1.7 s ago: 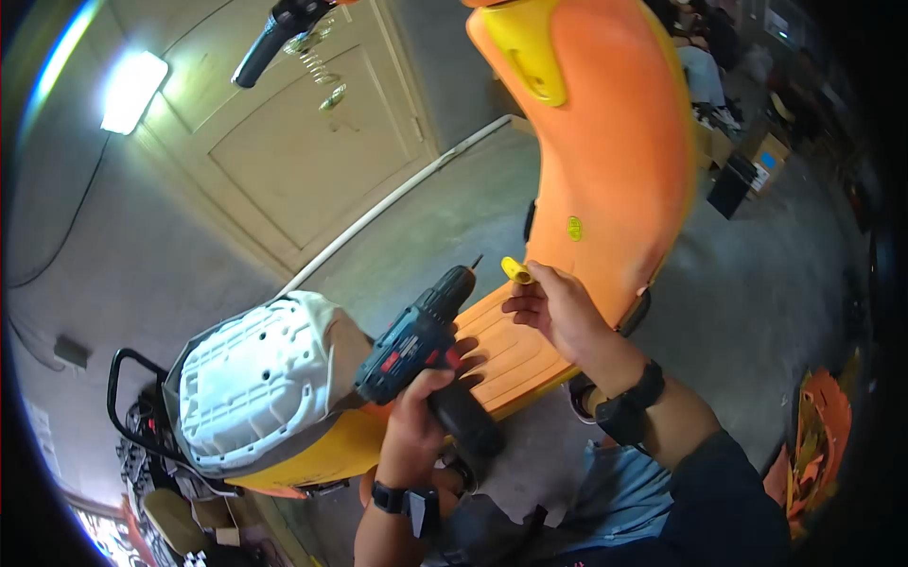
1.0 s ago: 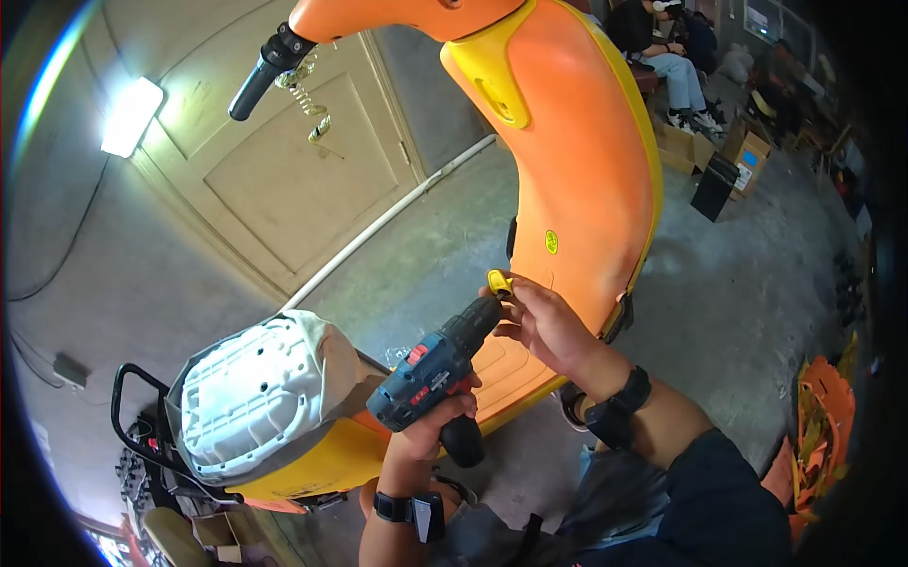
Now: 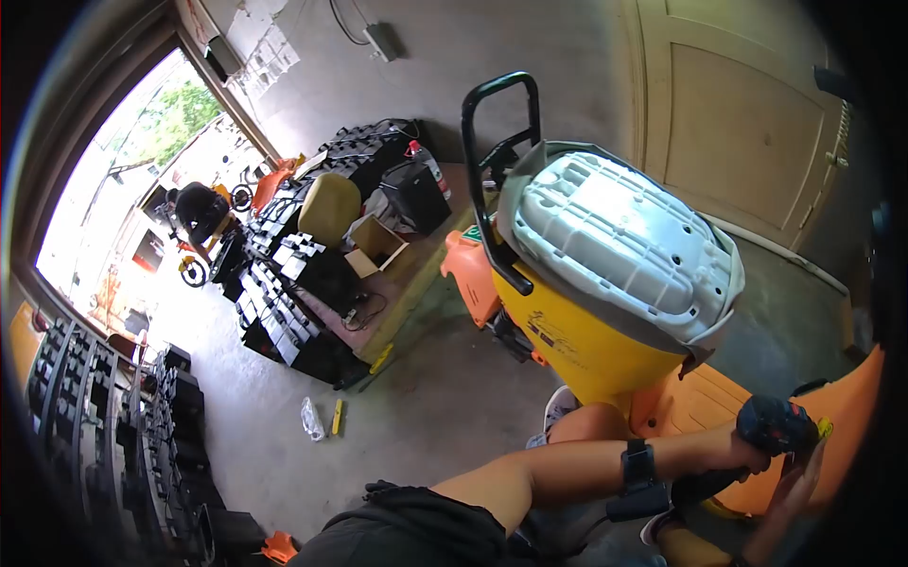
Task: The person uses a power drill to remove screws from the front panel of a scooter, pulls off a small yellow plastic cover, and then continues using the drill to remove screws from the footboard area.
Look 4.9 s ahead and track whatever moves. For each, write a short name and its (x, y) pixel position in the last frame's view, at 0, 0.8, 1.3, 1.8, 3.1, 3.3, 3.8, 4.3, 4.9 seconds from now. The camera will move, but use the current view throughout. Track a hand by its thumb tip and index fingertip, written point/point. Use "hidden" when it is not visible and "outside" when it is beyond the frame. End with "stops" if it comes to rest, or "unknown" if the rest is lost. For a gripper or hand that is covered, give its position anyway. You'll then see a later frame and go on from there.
blue cordless power drill: (770, 428) (764, 405) (772, 397) (775, 421) (776, 423) (776, 419) stops
small yellow plastic cover: (823, 427) (826, 431) (834, 436) (832, 436) (813, 439) hidden (809, 442) (838, 451) (815, 464)
left hand: (761, 465)/(766, 458) (761, 442)/(768, 439) (766, 433)/(782, 422) (761, 451)/(777, 448) (758, 460)/(777, 446) (758, 459)/(779, 443) (756, 459)/(778, 439) (760, 454)/(781, 438) (760, 444)/(778, 434)
right hand: (815, 432)/(805, 416) (833, 442)/(824, 433) (833, 447)/(833, 431) (830, 444)/(831, 432) (822, 445)/(803, 452) unknown

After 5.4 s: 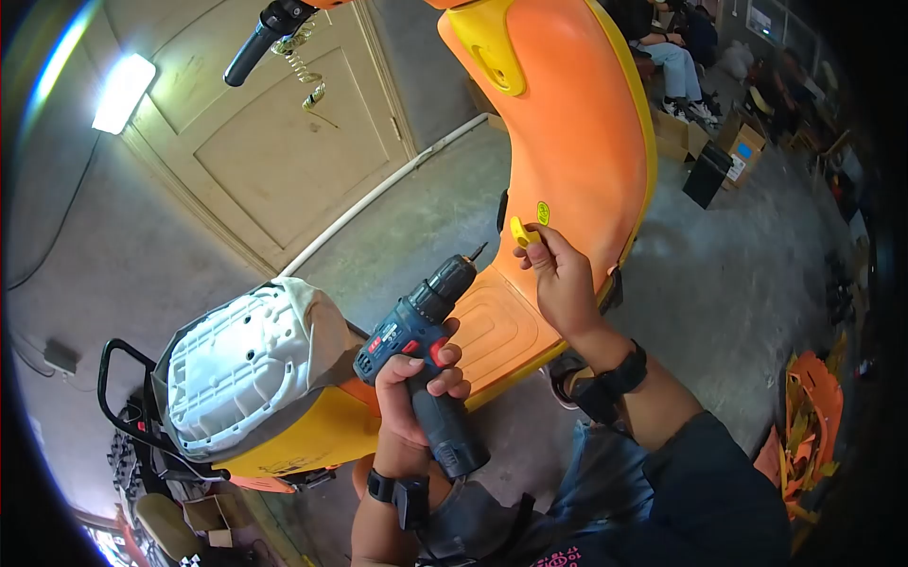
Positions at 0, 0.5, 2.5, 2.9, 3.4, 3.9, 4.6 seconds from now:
blue cordless power drill: (414, 333) (414, 332) (476, 340) (467, 354) (468, 365) (473, 359) (452, 357)
small yellow plastic cover: (524, 232) (498, 269) hidden hidden hidden hidden hidden
left hand: (416, 368)/(450, 324) (411, 370)/(449, 328) (479, 319)/(480, 316) (468, 334)/(467, 331) (459, 344)/(463, 347) (470, 340)/(472, 341) (450, 336)/(453, 335)
right hand: (528, 247)/(522, 232) (509, 272)/(502, 252) (657, 535)/(658, 539) (701, 478)/(705, 477) (713, 336)/(717, 307) outside unknown

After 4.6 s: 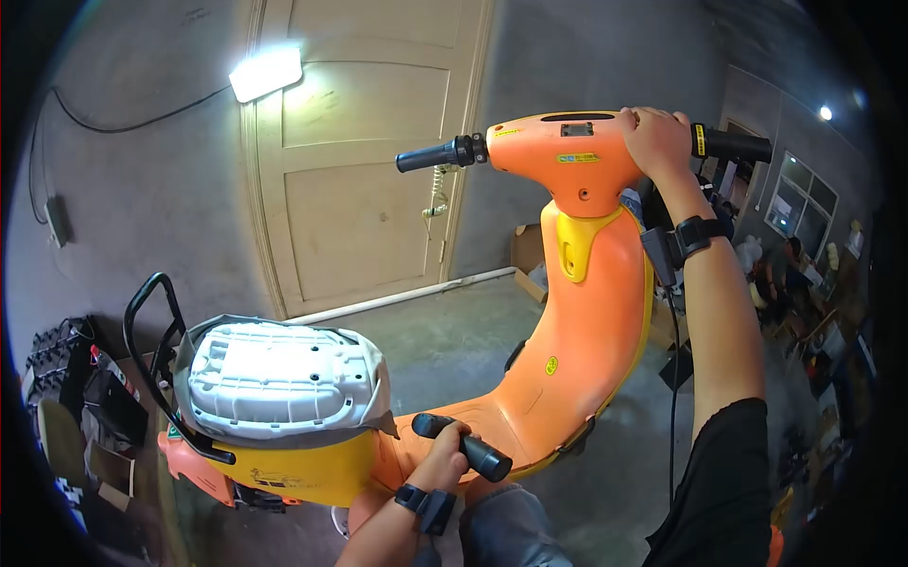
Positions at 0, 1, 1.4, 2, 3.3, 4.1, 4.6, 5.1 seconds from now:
blue cordless power drill: (463, 444) (483, 447) (484, 450) (490, 454) (483, 449) (460, 450) (439, 456) (478, 439)
orange scooter handlebar: (579, 153) (579, 152) (570, 151) (571, 151) (582, 208) (580, 154) stops
left hand: (468, 427)/(468, 429) (487, 434)/(490, 435) (490, 452)/(494, 440) (496, 460)/(502, 446) (487, 431)/(489, 433) (476, 446)/(478, 442) (450, 475)/(445, 456) (419, 455)/(425, 443)
right hand: (632, 111)/(633, 120) (611, 173)/(631, 125) (600, 172)/(627, 123) (588, 175)/(603, 117) (588, 179)/(603, 138) (467, 429)/(456, 436) (432, 463)/(421, 451) (471, 421)/(472, 422)

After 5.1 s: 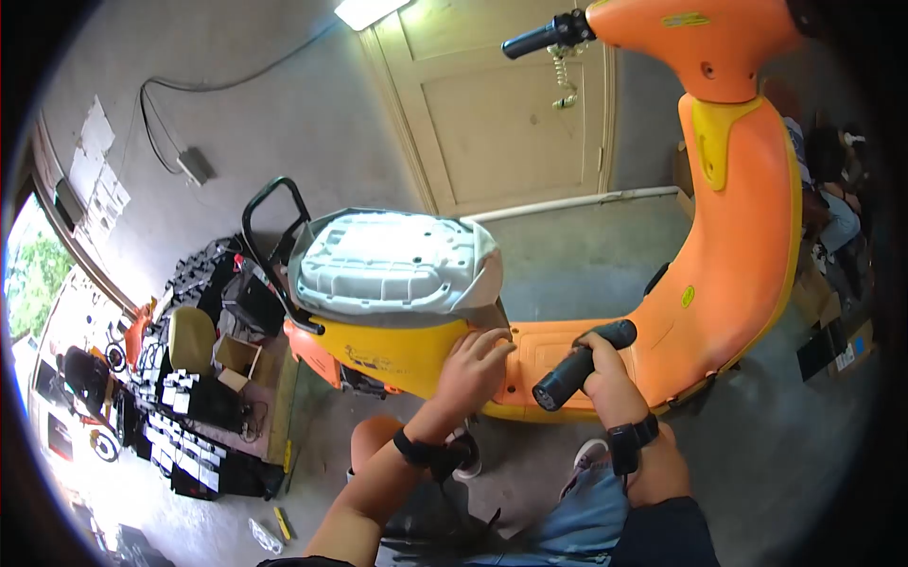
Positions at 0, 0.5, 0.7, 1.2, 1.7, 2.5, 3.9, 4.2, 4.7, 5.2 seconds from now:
blue cordless power drill: (582, 361) (602, 360) (607, 360) (592, 376) (548, 380) (516, 376) (517, 372) (517, 374) (508, 366) (512, 369)
left hand: (502, 358)/(511, 347) (509, 332)/(505, 310) (519, 324)/(514, 319) (302, 308)/(310, 302) (490, 402)/(498, 403) (522, 399)/(541, 414) (519, 395)/(537, 412) stops
right hand: (580, 338)/(582, 339) (603, 339)/(603, 345) (605, 343)/(606, 348) (594, 354)/(592, 358) (536, 370)/(529, 376) (511, 384)/(509, 389) stops

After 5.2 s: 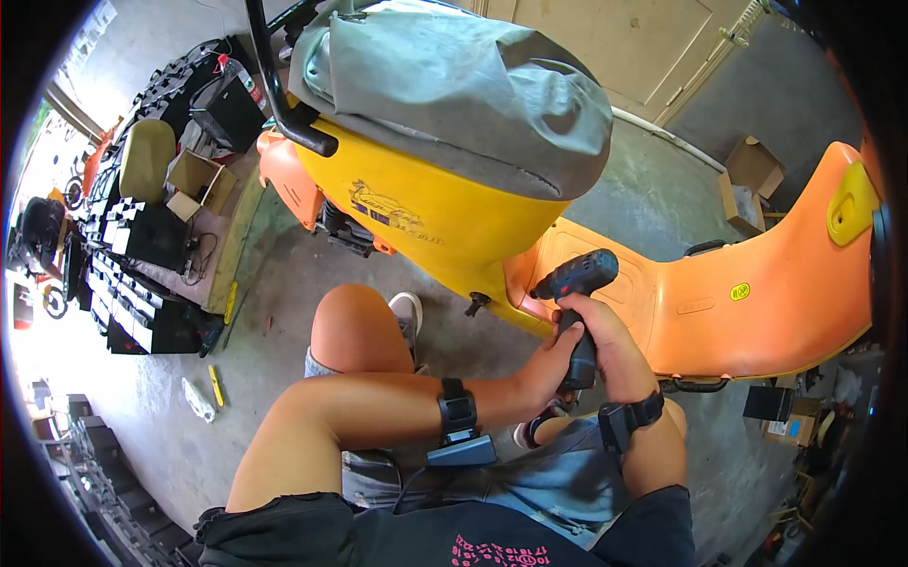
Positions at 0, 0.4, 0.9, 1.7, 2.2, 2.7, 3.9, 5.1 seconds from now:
blue cordless power drill: (576, 286) (576, 284) (575, 279) (573, 281) (572, 280) (557, 310) (551, 276) (565, 279)
left hand: (576, 324)/(586, 345) (574, 325)/(587, 346) (575, 317)/(591, 341) (577, 320)/(592, 338) (570, 315)/(585, 330) (554, 310)/(557, 322) (559, 302)/(562, 302) (572, 308)/(577, 317)
right hand: (566, 295)/(559, 306) (567, 295)/(560, 308) (564, 288)/(555, 301) (562, 289)/(555, 295) (556, 284)/(544, 295) (548, 296)/(540, 302) (544, 269)/(533, 284) (555, 277)/(544, 289)

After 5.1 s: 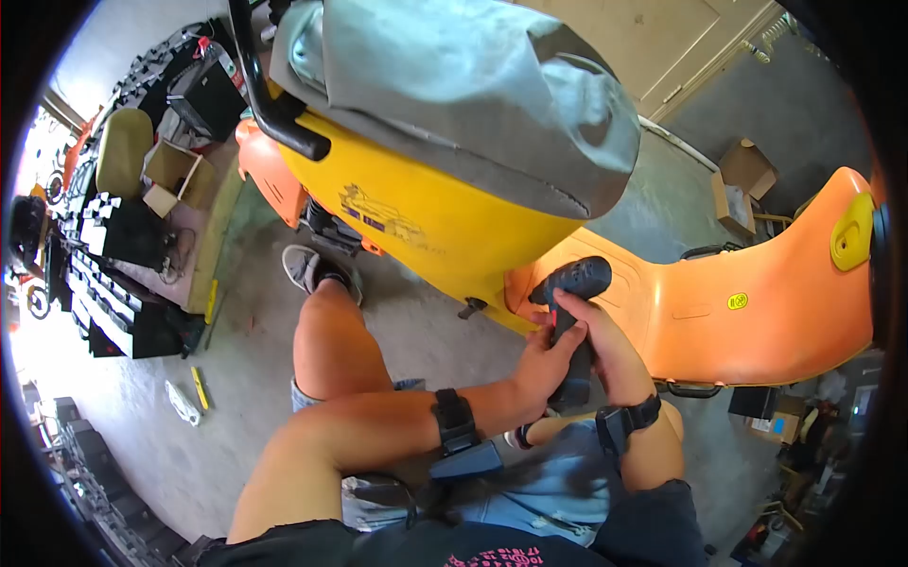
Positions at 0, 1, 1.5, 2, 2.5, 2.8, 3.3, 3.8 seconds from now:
left hand: (581, 324)/(583, 331) (583, 323)/(580, 325) (585, 324)/(584, 324) (586, 323)/(583, 320) stops

